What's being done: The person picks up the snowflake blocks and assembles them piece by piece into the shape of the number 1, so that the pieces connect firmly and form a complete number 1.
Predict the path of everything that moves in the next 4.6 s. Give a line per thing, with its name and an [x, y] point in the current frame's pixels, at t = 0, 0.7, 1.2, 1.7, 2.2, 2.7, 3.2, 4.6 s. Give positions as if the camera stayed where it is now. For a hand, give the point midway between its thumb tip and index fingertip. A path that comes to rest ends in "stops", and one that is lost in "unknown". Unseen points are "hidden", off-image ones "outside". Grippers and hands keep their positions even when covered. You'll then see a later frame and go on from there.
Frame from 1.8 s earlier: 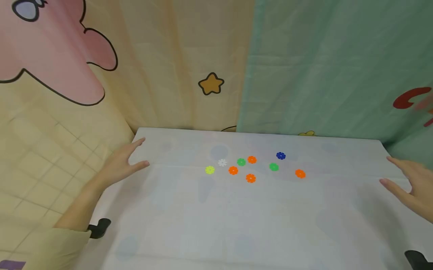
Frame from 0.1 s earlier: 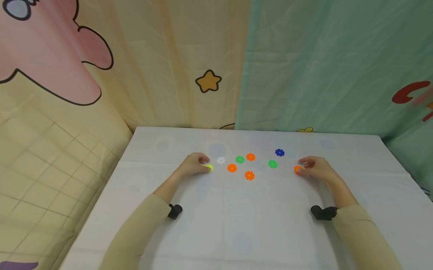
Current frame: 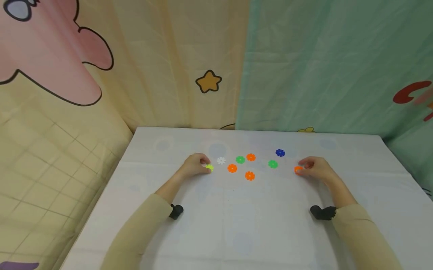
yellow snowflake block: [210, 168] [210, 167] [210, 168] [224, 168] [239, 178] [243, 183] [244, 184] [243, 192]
orange snowflake block: [298, 170] [297, 168] [291, 169] [276, 169] [259, 175] [253, 179] [252, 181] [249, 186]
left hand: [208, 168] [209, 168] [210, 169] [223, 168] [238, 177] [242, 182] [243, 183] [243, 190]
right hand: [298, 169] [296, 169] [291, 168] [275, 170] [257, 176] [253, 179] [255, 183] [252, 187]

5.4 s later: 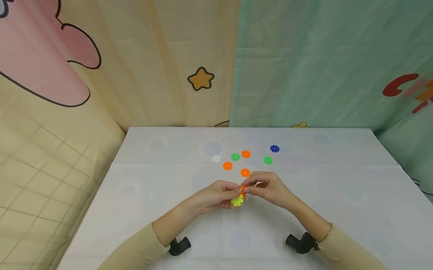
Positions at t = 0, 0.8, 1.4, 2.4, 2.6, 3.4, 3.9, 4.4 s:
green snowflake block: [268, 160] [268, 160] [268, 159] [263, 166] [262, 168] [249, 175] [247, 180] [245, 176]
left hand: [243, 194] [241, 189] [242, 188] [241, 185] [242, 185] [242, 185] [242, 188] [242, 184]
right hand: [243, 190] [270, 161] [267, 160] [263, 164] [261, 166] [247, 174] stops

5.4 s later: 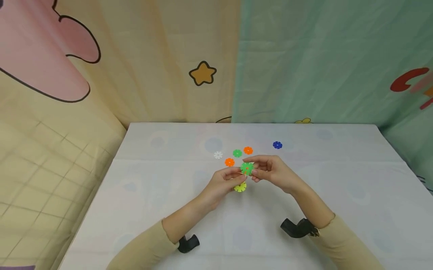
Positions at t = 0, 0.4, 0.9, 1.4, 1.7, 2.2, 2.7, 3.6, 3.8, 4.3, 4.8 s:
green snowflake block: [247, 169] [246, 174] [245, 176] [241, 173] [239, 172] [239, 172] [239, 170] [240, 170] stops
blue snowflake block: [277, 145] [277, 145] [277, 145] [277, 145] [277, 145] [277, 145] [276, 145] [274, 151] [271, 153] [264, 155] [257, 159]
left hand: [245, 176] [245, 176] [243, 176] [238, 174] [237, 173] stops
right hand: [248, 168] [246, 173] [245, 175] [263, 164] [280, 154] [282, 145] [277, 145] [275, 148] [273, 150] [265, 153] [257, 158]

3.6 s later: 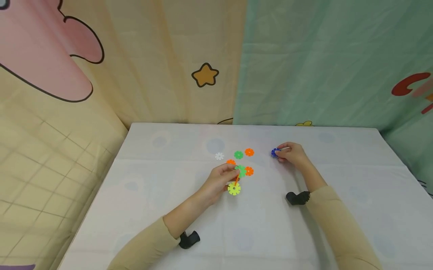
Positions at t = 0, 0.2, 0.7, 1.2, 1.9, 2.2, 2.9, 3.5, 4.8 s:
green snowflake block: [241, 172] [241, 172] [242, 172] [244, 173] [245, 174] [245, 175] [245, 178] stops
blue snowflake block: [275, 153] [273, 155] [266, 157] [259, 161] [251, 162] [250, 164] [246, 169] [244, 168] [247, 172]
right hand: [276, 150] [274, 152] [267, 155] [258, 160] [251, 162] [250, 164] [245, 168] stops

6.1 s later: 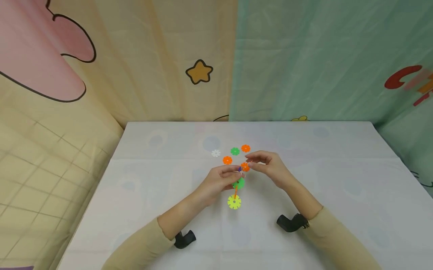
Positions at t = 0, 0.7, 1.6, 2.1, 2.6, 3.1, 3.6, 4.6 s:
yellow snowflake block: [234, 202] [237, 199] [234, 199] [232, 199] [232, 199] [231, 199] [232, 199] [222, 200]
orange snowflake block: [236, 193] [238, 191] [235, 191] [234, 191] [233, 190] [233, 191] [234, 190] [227, 192]

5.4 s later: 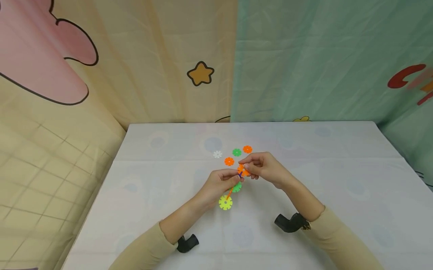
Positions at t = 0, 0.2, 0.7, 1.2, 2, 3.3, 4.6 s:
right hand: [241, 167] [242, 167] [243, 167] [244, 167] [243, 170] [251, 149] [247, 154]

